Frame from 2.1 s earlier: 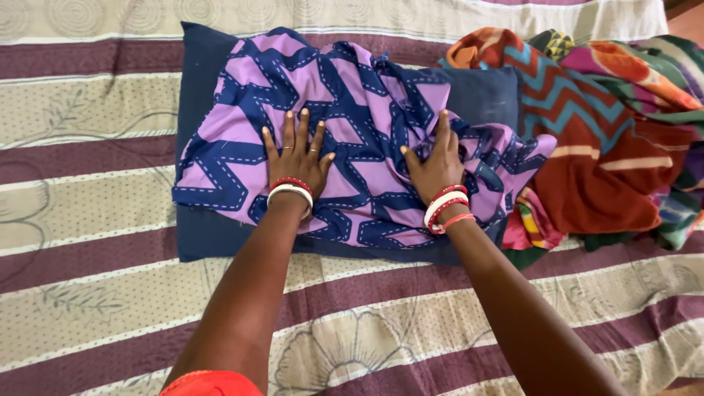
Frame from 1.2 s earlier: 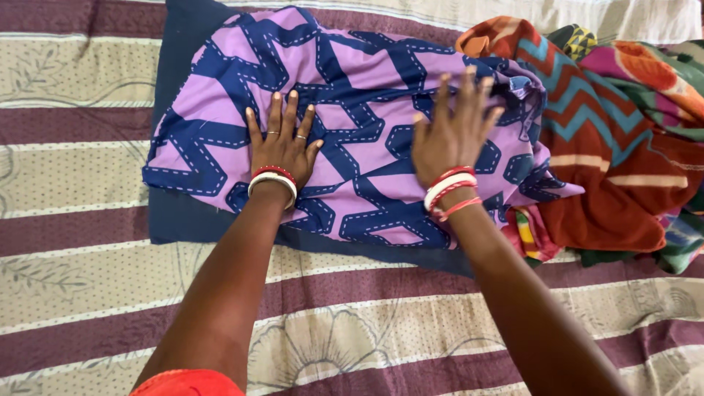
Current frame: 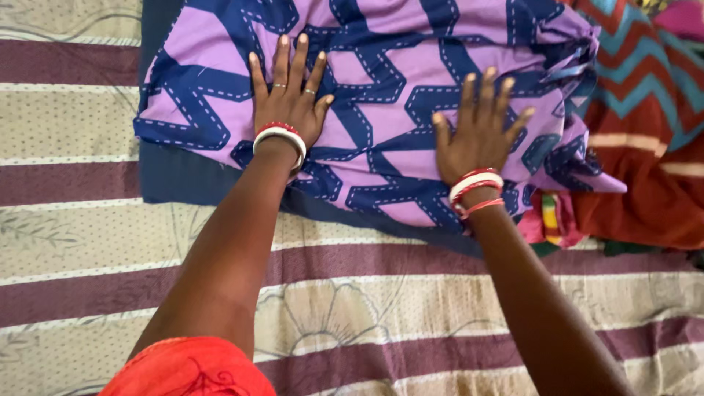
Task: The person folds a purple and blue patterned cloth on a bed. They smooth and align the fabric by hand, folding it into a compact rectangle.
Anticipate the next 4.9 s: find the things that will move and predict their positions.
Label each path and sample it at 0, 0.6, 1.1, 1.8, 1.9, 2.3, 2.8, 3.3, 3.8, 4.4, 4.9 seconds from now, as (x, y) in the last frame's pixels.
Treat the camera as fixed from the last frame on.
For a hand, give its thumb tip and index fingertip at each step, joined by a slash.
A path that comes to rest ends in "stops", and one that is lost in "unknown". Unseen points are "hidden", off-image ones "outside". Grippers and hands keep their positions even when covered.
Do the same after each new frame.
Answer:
purple and blue patterned cloth: (368, 99) (386, 111) (388, 111) (407, 121) (409, 128) (408, 135) (401, 133) (403, 131) (397, 127) (406, 123) (376, 118)
left hand: (332, 95)/(323, 52) (353, 119)/(340, 78) (420, 192)/(422, 157) (394, 173)/(390, 143) (385, 173)/(381, 139) (333, 148)/(328, 114) (296, 139)/(268, 102) (242, 123)/(234, 106) (237, 114)/(233, 96) (233, 100)/(228, 84) (174, 112)/(162, 101)
right hand: (438, 116)/(473, 76) (438, 173)/(470, 145) (501, 219)/(530, 203) (499, 237)/(521, 234) (493, 241)/(537, 234) (413, 206)/(435, 180) (392, 175)/(408, 148) (339, 176)/(360, 145) (338, 160)/(352, 129) (349, 166)/(358, 132) (339, 148)/(347, 118)

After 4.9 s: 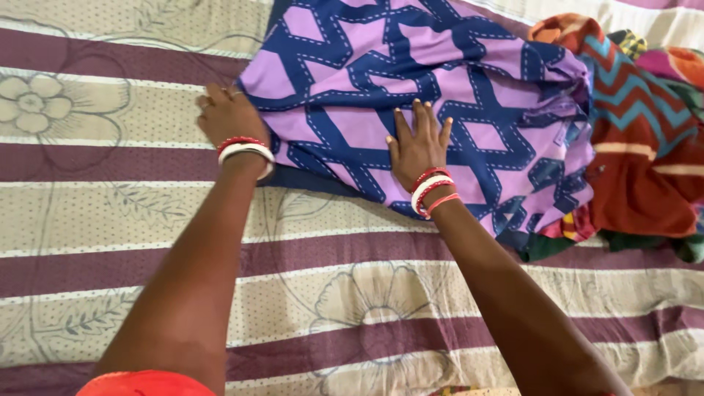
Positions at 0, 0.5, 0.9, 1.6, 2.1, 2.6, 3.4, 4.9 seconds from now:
purple and blue patterned cloth: (429, 110) (416, 114) (420, 111) (413, 118) (430, 138) (469, 227) (476, 223) (469, 194)
plain navy blue folded cloth: (303, 179) (303, 179) (303, 179) (303, 179) (266, 174) (398, 268) (362, 154) (362, 154)
left hand: (241, 103)/(231, 93) (353, 96)/(339, 54) (349, 96)/(335, 53) (342, 98)/(329, 58) (362, 111)/(353, 74) (442, 149)/(437, 113) (435, 152)/(424, 112) (380, 72)/(377, 65)
right hand: (391, 139)/(399, 111) (402, 53)/(424, 5) (434, 101)/(452, 25) (423, 100)/(455, 29) (462, 111)/(467, 67) (518, 190)/(532, 154) (468, 160)/(471, 128) (489, 101)/(499, 95)

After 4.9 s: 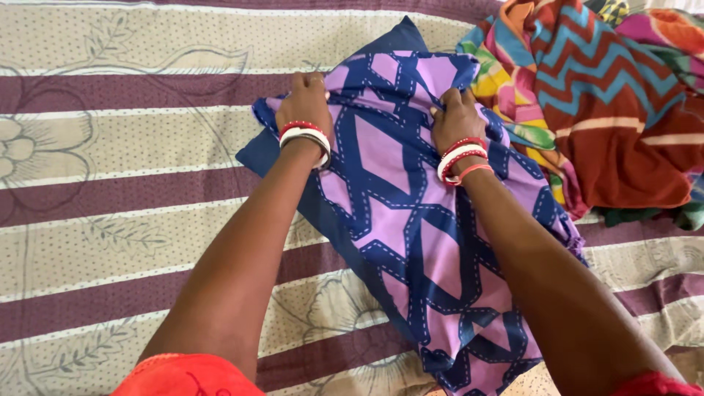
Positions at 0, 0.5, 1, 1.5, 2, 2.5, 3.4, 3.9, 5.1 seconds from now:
purple and blue patterned cloth: (424, 204) (393, 156) (399, 170) (415, 169) (409, 173) (410, 175) (410, 183) (411, 188) (419, 181)
left hand: (320, 91)/(316, 84) (264, 24)/(257, 5) (384, 138)/(366, 100) (409, 159)/(400, 115) (403, 159)/(397, 115) (401, 159)/(395, 114) (399, 160)/(391, 116) (398, 160)/(389, 118) (345, 124)/(323, 100)
right hand: (434, 109)/(443, 102) (411, 23)/(417, 13) (399, 114)/(409, 84) (469, 140)/(484, 113) (424, 145)/(446, 113) (499, 155)/(514, 134) (465, 162)/(493, 137) (458, 168)/(474, 136) (443, 115)/(459, 77)

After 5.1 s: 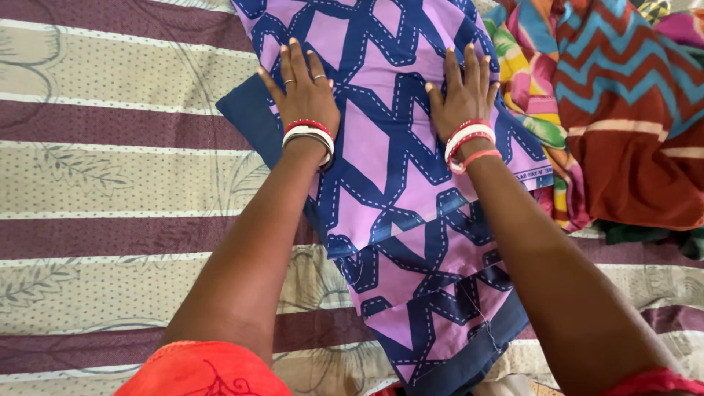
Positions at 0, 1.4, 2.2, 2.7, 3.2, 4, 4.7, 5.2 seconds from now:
purple and blue patterned cloth: (396, 154) (395, 112) (388, 111) (396, 112) (399, 101) (397, 109) (396, 106) (394, 96)
left hand: (326, 82)/(307, 52) (308, 43)/(311, 30) (367, 71)/(357, 21) (375, 92)/(369, 49) (370, 79)/(372, 45) (350, 73)/(319, 29) (337, 75)/(302, 24) (313, 47)/outside
right hand: (430, 87)/(452, 48) (448, 49)/(448, 48) (421, 66)/(438, 19) (413, 87)/(428, 50) (420, 86)/(442, 48) (432, 86)/(453, 49) (434, 92)/(454, 58) (431, 93)/(450, 58)

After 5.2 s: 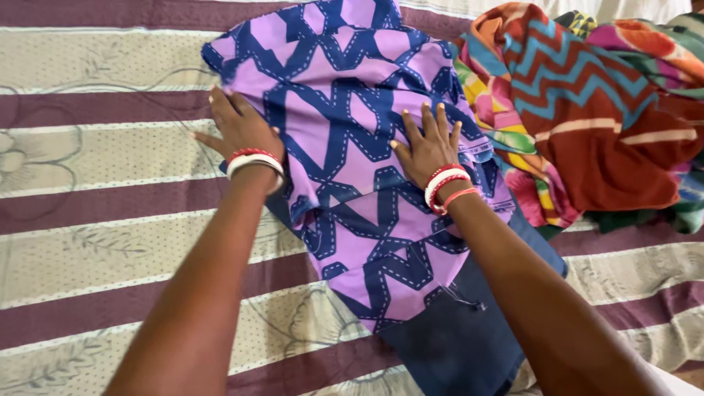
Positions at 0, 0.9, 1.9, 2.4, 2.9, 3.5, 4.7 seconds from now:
purple and blue patterned cloth: (357, 154) (368, 150) (364, 147) (365, 148) (344, 110) (330, 109) (327, 104)
left hand: (273, 126)/(229, 92) (381, 196)/(356, 147) (328, 154)/(258, 112) (305, 138)/(283, 120) (326, 125)/(301, 84) (376, 164)/(351, 105) (372, 163)/(347, 107)
right hand: (393, 145)/(404, 110) (476, 164)/(485, 151) (418, 160)/(466, 108) (417, 148)/(456, 110) (412, 137)/(426, 106) (412, 141)/(426, 117) (402, 122)/(452, 94)

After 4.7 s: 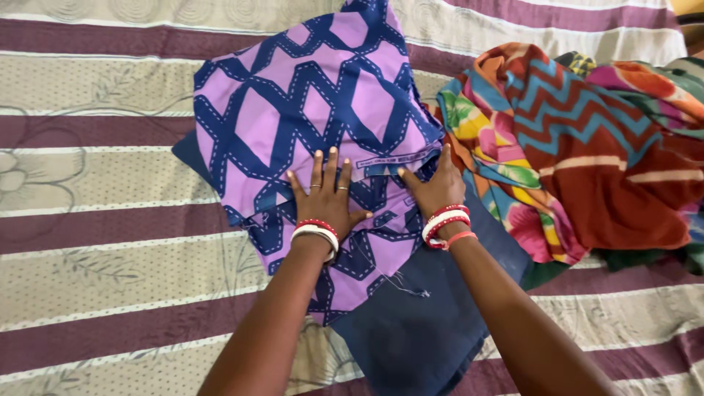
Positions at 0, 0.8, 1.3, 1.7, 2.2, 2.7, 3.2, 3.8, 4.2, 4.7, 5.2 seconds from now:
purple and blue patterned cloth: (324, 154) (325, 157) (325, 155) (326, 161) (330, 160) (335, 160) (334, 168) (346, 173) (350, 171) (331, 169) (332, 167)
left hand: (369, 216)/(344, 158) (369, 213)/(343, 161) (370, 217)/(338, 167) (362, 212)/(336, 167) (345, 209)/(320, 167) (321, 194)/(310, 169) (267, 168)/(256, 166) (257, 174)/(240, 153) (261, 175)/(247, 155) (222, 152)/(205, 125) (331, 210)/(306, 175)
right hand: (400, 172)/(450, 145) (451, 171)/(474, 151) (401, 200)/(407, 164) (437, 198)/(417, 168) (386, 182)/(392, 149) (378, 189)/(393, 153) (354, 184)/(354, 141) (356, 186)/(339, 147) (350, 153)/(364, 119) (331, 146)/(335, 141) (351, 193)/(354, 160)

